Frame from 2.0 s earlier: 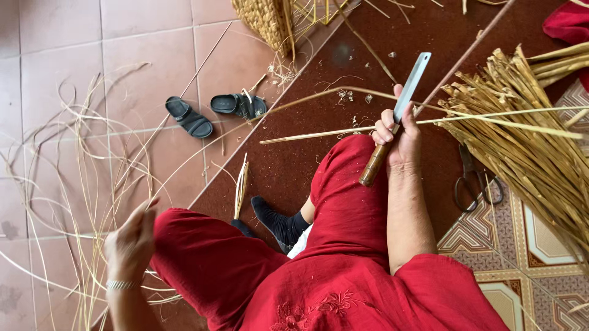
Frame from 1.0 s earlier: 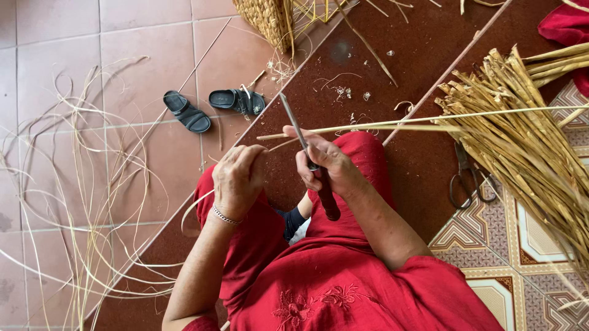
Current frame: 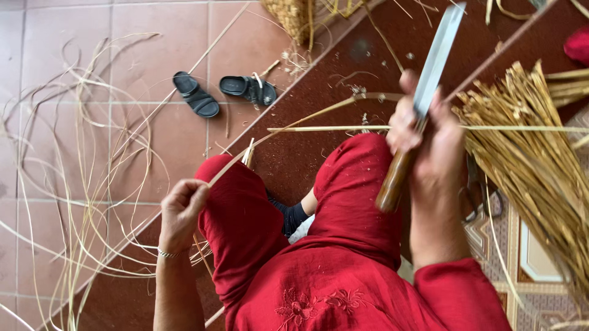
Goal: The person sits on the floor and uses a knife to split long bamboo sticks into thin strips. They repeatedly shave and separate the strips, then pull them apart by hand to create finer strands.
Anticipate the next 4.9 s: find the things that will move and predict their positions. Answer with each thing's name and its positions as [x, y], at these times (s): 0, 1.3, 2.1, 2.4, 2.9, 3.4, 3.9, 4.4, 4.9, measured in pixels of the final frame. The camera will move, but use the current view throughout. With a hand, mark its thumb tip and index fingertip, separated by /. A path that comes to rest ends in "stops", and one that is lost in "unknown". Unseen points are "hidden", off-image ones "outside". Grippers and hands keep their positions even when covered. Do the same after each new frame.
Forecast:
knife with wooden handle: [419, 115] [203, 209] [190, 195] [189, 177] [190, 198] [199, 172] [192, 194] [187, 174] [186, 193]
thin flexible bamboo strip: [294, 124] [195, 188] [182, 183] [183, 178] [183, 194] [183, 199] [179, 217] [168, 234] [174, 223]
left hand: [206, 190]/[207, 187] [197, 219]/[201, 214] [175, 243]/[181, 237] [171, 257]/[179, 252] [174, 241]/[177, 234] [163, 262]/[166, 258] [175, 244]/[178, 238] [160, 269]/[166, 265] [174, 233]/[179, 223]
right hand: [444, 82]/[405, 82] [192, 209]/[186, 200] [187, 194]/[182, 186] [183, 174]/[181, 166] [185, 199]/[183, 189] [194, 170]/[190, 158] [186, 194]/[183, 186] [180, 173]/[177, 162] [181, 193]/[176, 179]

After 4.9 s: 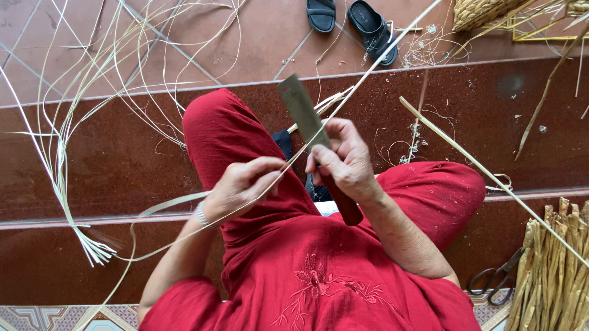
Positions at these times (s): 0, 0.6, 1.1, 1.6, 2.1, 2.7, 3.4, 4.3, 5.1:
knife with wooden handle: [320, 150] [354, 129] [381, 113] [383, 121] [371, 159] [365, 162] [370, 168] [445, 150] [452, 166]
thin flexible bamboo strip: [285, 167] [283, 163] [264, 163] [268, 157] [328, 137] [337, 145] [351, 149] [374, 147] [387, 135]
left hand: [278, 176]/[286, 167] [268, 175]/[275, 176] [212, 195]/[221, 193] [251, 180]/[258, 165] [312, 152]/[317, 142] [318, 161]/[332, 142] [335, 162]/[341, 152] [326, 181]/[330, 180] [328, 176]/[333, 174]
right hand: [317, 147]/[319, 128] [353, 125]/[355, 108] [380, 107]/[386, 88] [382, 118]/[388, 93] [372, 160]/[396, 109] [362, 157]/[375, 117] [371, 156]/[378, 125] [462, 128]/[463, 104] [446, 153]/[483, 122]

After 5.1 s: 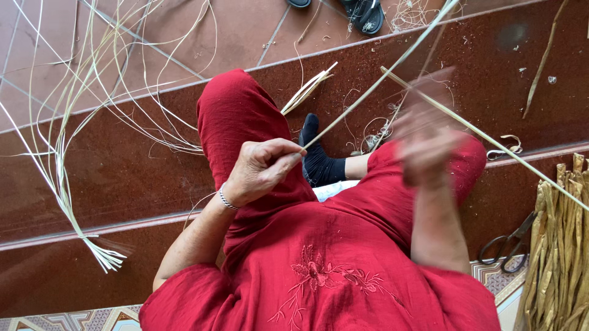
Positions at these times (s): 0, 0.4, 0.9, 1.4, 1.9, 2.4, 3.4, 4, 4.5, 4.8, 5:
knife with wooden handle: [427, 129] [492, 126] [389, 131] [418, 143] [399, 153] [389, 159] [578, 188] [583, 255] [493, 215] [442, 166] [434, 166]
thin flexible bamboo strip: [354, 105] [335, 96] [350, 134] [376, 128] [382, 126] [403, 114] [358, 104] [340, 69] [360, 54] [341, 136] [353, 163]
left hand: [298, 157]/[303, 154] [280, 153]/[287, 151] [287, 181]/[295, 166] [328, 157]/[336, 147] [371, 129]/[372, 121] [375, 138]/[379, 123] [183, 79]/[190, 80] [103, 18]/[113, 27] [139, 94]/[145, 100] [142, 149]/[148, 144] [182, 176]/[193, 153]
right hand: [420, 116]/[455, 74] [505, 115]/[492, 80] [390, 125]/[380, 85] [424, 134]/[417, 95] [403, 139]/[397, 108] [392, 154]/[388, 115] outside outside [522, 208]/[497, 170] [464, 155]/[438, 121] [442, 155]/[422, 134]

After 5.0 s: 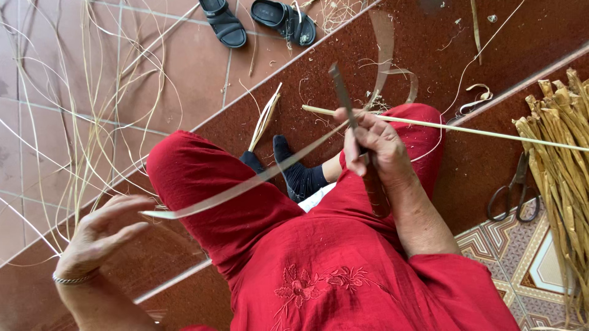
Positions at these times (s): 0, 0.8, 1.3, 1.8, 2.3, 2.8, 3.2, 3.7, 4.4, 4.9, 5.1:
knife with wooden handle: [359, 140] [325, 153] [326, 152] [348, 131] [371, 113] [493, 117] [462, 108] [441, 126] [430, 97] [386, 142] [356, 151]
thin flexible bamboo strip: [285, 164] [307, 148] [305, 149] [318, 139] [328, 133] [299, 116] [309, 127] [282, 122] [233, 114] [302, 122] [312, 134]
left hand: [143, 227]/[149, 204] [289, 166]/[295, 166] [280, 172]/[287, 175] [267, 186]/[275, 187] [260, 194]/[267, 191] [230, 197]/[237, 190] [243, 194]/[250, 186] [151, 82]/[154, 74] [228, 122]/[226, 121] [275, 143]/[279, 135] [280, 157]/[285, 150]
right hand: [359, 127]/[339, 115] [324, 148]/[321, 136] [325, 146]/[322, 133] [343, 127]/[342, 111] [370, 100]/[370, 89] [462, 66]/[468, 25] [460, 92]/[458, 67] [415, 102]/[413, 68] [424, 68]/[418, 94] [389, 129]/[368, 105] [354, 139]/[336, 110]

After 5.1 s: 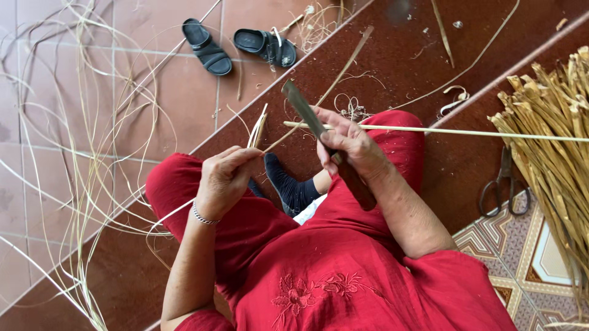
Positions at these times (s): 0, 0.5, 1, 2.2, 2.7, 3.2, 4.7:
knife with wooden handle: [329, 147] [325, 156] [363, 117] hidden [387, 78] [363, 95] [328, 100]
thin flexible bamboo strip: [285, 135] [288, 131] [300, 129] [206, 115] hidden hidden [167, 208]
left hand: [256, 161]/[260, 154] [264, 158]/[264, 151] [271, 162]/[270, 155] [95, 182]/[96, 194] unknown
right hand: [324, 135]/[307, 110] [322, 141]/[317, 105] [362, 115]/[368, 83] unknown

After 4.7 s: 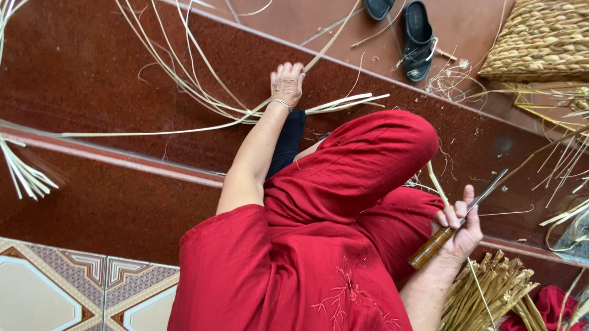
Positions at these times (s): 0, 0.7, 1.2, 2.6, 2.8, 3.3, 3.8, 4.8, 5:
knife with wooden handle: [458, 221] [448, 224] [428, 240] [420, 260] [393, 255] [384, 255] [390, 267] [407, 285] [405, 279]
thin flexible bamboo strip: [244, 119] [219, 102] [184, 105] hidden hidden hidden hidden hidden hidden
long bamboo stick: [483, 299] [483, 299] [483, 299] [483, 299] [483, 299] [478, 326] [468, 322] [437, 291] [397, 234]
left hand: [312, 65]/[309, 57] [287, 82]/[292, 74] [266, 107]/[276, 106] [282, 62]/[287, 62] [363, 105]/[374, 109] [380, 197]/[382, 195] [374, 204]/[375, 201] [357, 114]/[339, 110] [369, 172]/[369, 167]
right hand: [480, 202]/[470, 186] [469, 203]/[462, 188] [450, 225]/[448, 206] [439, 249]/[436, 226] [409, 245]/[407, 223] [397, 248]/[406, 230] [400, 264]/[407, 248] [422, 283]/[421, 279] [419, 277]/[419, 273]

